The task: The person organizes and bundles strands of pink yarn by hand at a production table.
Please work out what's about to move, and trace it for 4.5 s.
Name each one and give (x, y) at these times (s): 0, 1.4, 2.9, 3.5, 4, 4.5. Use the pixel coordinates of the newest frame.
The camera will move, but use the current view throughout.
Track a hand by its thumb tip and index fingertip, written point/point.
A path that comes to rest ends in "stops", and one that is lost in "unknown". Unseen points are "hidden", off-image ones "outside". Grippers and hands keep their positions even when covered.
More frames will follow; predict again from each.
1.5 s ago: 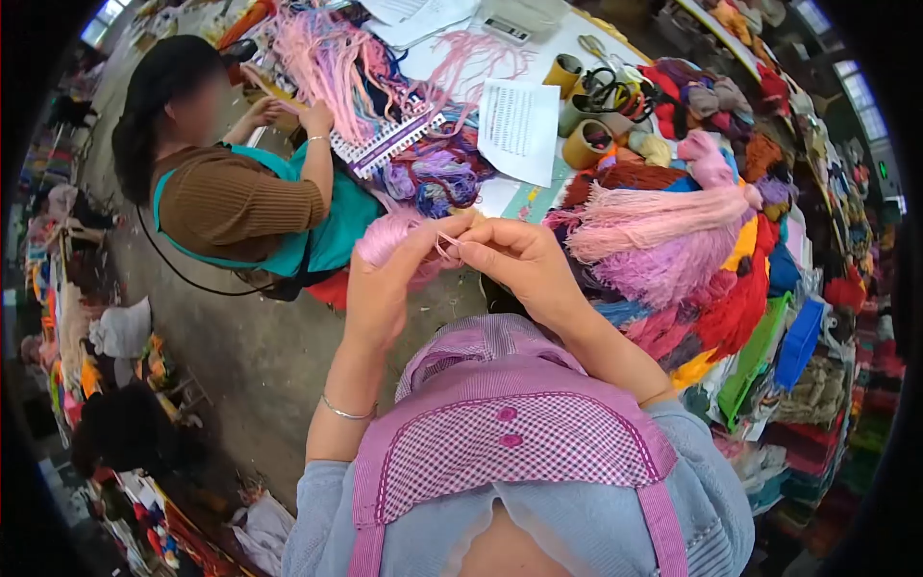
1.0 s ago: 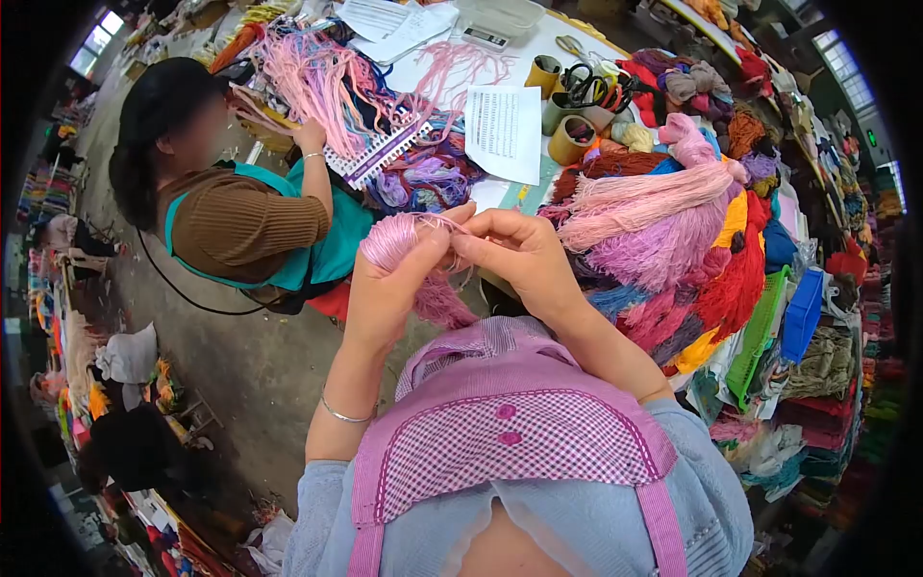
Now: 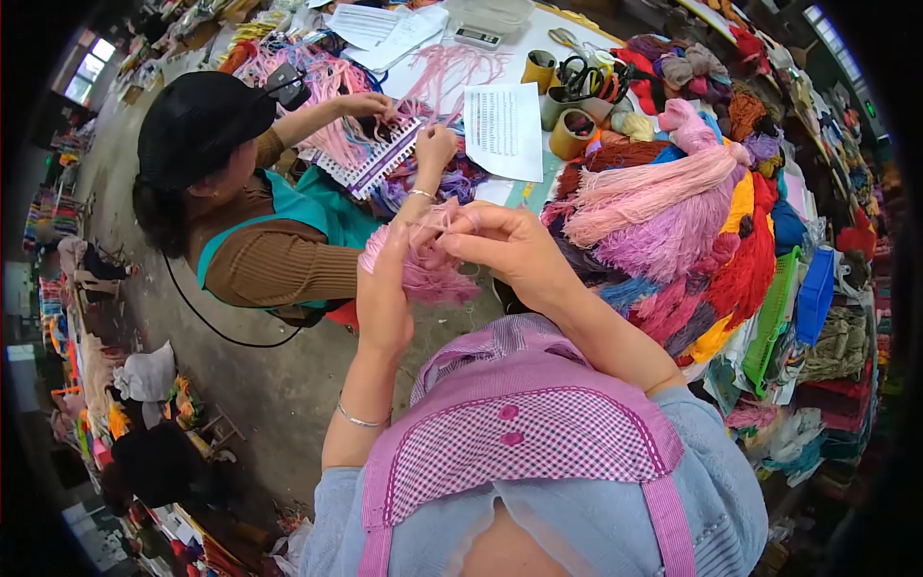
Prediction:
pink yarn skein: (411, 260) (385, 253) hidden (358, 254) (381, 272) (364, 282)
thin bunch of pink yarn strands: hidden (464, 227) hidden (424, 73) stops
left hand: (391, 226)/(436, 218) (416, 250)/(440, 218) unknown

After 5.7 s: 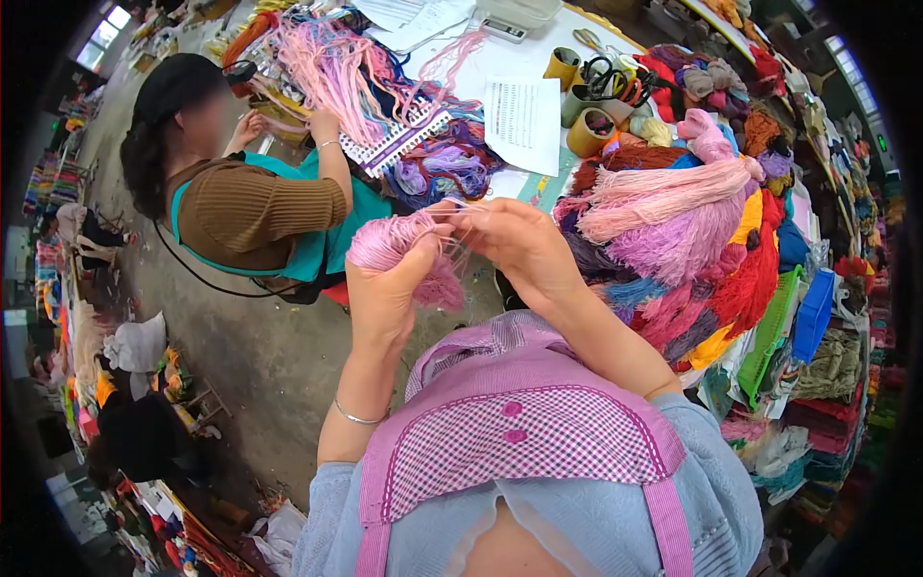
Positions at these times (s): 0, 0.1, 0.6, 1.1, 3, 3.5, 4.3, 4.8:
pink yarn skein: (392, 245) (398, 248) (405, 250) (415, 256) (359, 406) (438, 293) (557, 321) (603, 302)
thin bunch of pink yarn strands: (464, 212) (462, 203) (476, 223) (479, 214) (524, 49) (498, 72) stops
white sack of bright pink yarn: hidden hidden hidden hidden hidden (637, 358) (604, 410) (675, 423)
left hand: (434, 235)/(444, 217) (421, 231)/(444, 212) (439, 236)/(453, 216) (437, 233)/(457, 215) (329, 404)/(330, 411) (390, 320)/(387, 331) (537, 264)/(535, 280) (608, 263)/(630, 276)
right hand: (477, 218)/(467, 229) (486, 209)/(472, 227) (470, 249)/(464, 255) (490, 231)/(480, 235) outside (441, 172)/(443, 171) (555, 410)/(557, 414) (613, 318)/(605, 313)

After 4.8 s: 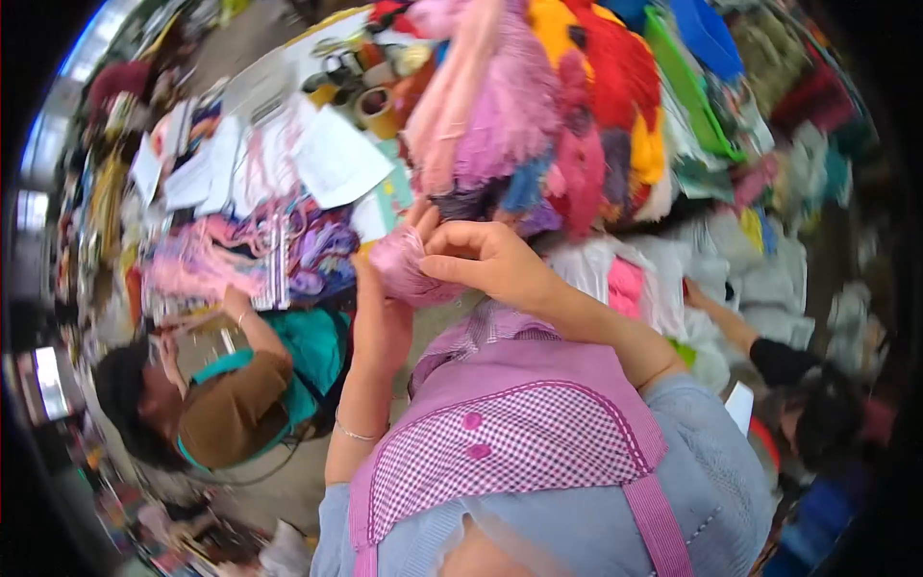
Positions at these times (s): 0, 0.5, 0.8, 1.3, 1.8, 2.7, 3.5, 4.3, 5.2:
pink yarn skein: (404, 267) (295, 328) (277, 334) (300, 303) (265, 312) (266, 315) (333, 278) (294, 231) (247, 324)
thin bunch of pink yarn strands: hidden hidden hidden hidden (338, 243) (328, 250) (347, 247) (343, 183) (304, 251)
left hand: (348, 249)/(421, 214) (329, 303)/(332, 284) (308, 305)/(307, 286) (252, 292)/(293, 250) (275, 286)/(280, 269) (272, 291)/(276, 274) (293, 269)/(300, 276) (265, 236)/(286, 208) (250, 293)/(258, 281)
right hand: (430, 266)/(424, 268) (356, 302)/(352, 304) (336, 300)/(335, 300) (309, 288)/(312, 292) (302, 267)/(300, 271) (282, 287)/(286, 292) (313, 233)/(323, 241) (308, 169)/(306, 184) (265, 275)/(268, 280)

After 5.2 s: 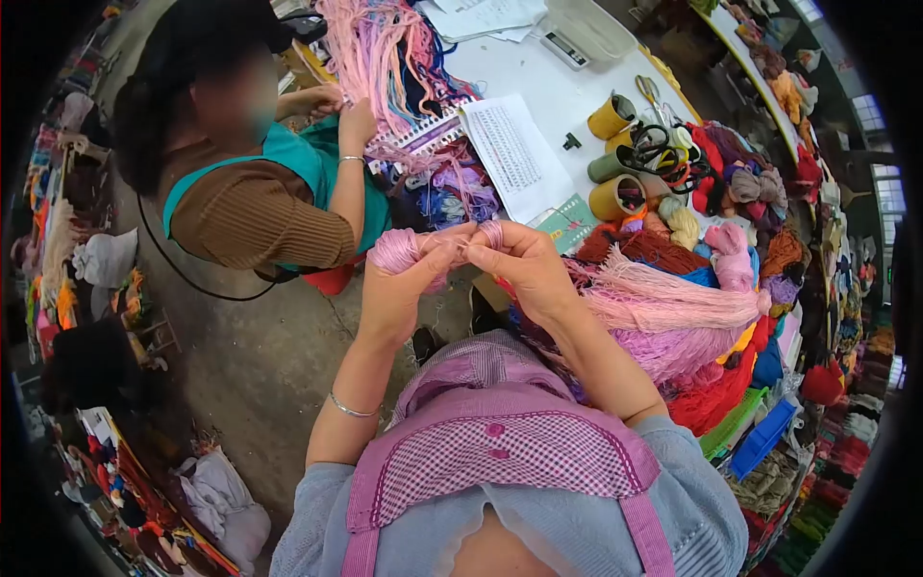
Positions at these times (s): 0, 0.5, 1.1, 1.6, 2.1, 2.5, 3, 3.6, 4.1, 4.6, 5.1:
pink yarn skein: (399, 252) (356, 312) (343, 408) (365, 317) (366, 306) (381, 309) (412, 310) (385, 315) (376, 295) (395, 303) (415, 312)
thin bunch of pink yarn strands: (490, 234) (539, 80) (515, 18) (497, 54) stops
printed paper chart: (516, 156) (516, 156) (516, 156) (506, 153) (524, 158) (551, 161) (564, 191) stops
left hand: (446, 244)/(464, 243) (284, 370)/(283, 382) (308, 390)/(310, 397) (321, 360)/(320, 369) (338, 309)/(345, 320) (352, 298)/(354, 312) (370, 284)/(437, 247) (414, 302)/(440, 293) (410, 287)/(433, 278) (409, 287)/(450, 269) (419, 320)/(452, 257)
right hand: (476, 252)/(469, 255) outside (455, 13)/(458, 12) (499, 110)/(508, 100) (556, 156)/(568, 156) (582, 142)/(597, 138) (450, 307)/(440, 307) (461, 331)/(451, 328) (463, 293)/(452, 287) (443, 317)/(434, 316) (450, 330)/(439, 323)

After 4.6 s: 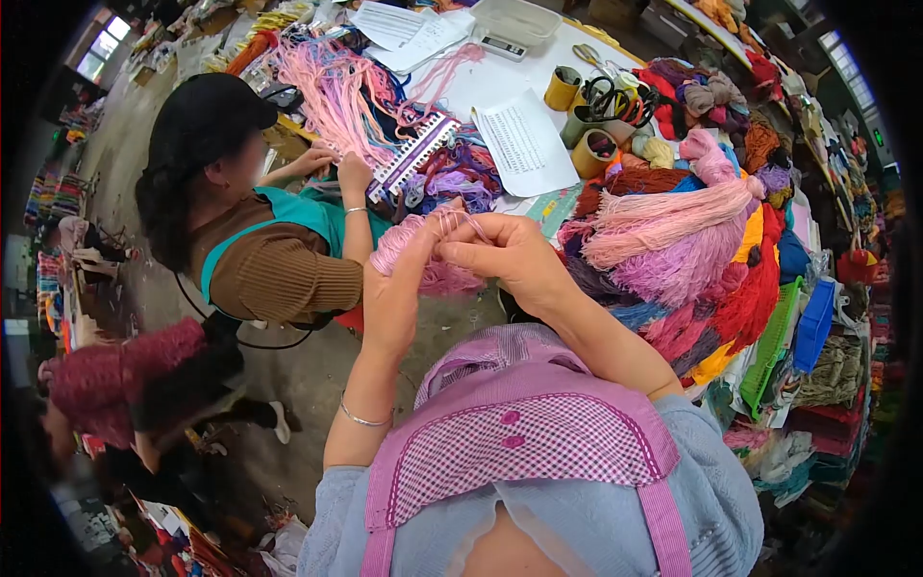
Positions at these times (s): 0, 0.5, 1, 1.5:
pink yarn skein: (411, 251) (431, 260) (426, 258) (426, 252)
left hand: (417, 231)/(447, 215) (434, 260)/(448, 211) (455, 248)/(465, 226) (454, 241)/(465, 225)
right hand: (451, 249)/(446, 255) (462, 261)/(453, 263) (494, 255)/(483, 247) (482, 253)/(476, 250)

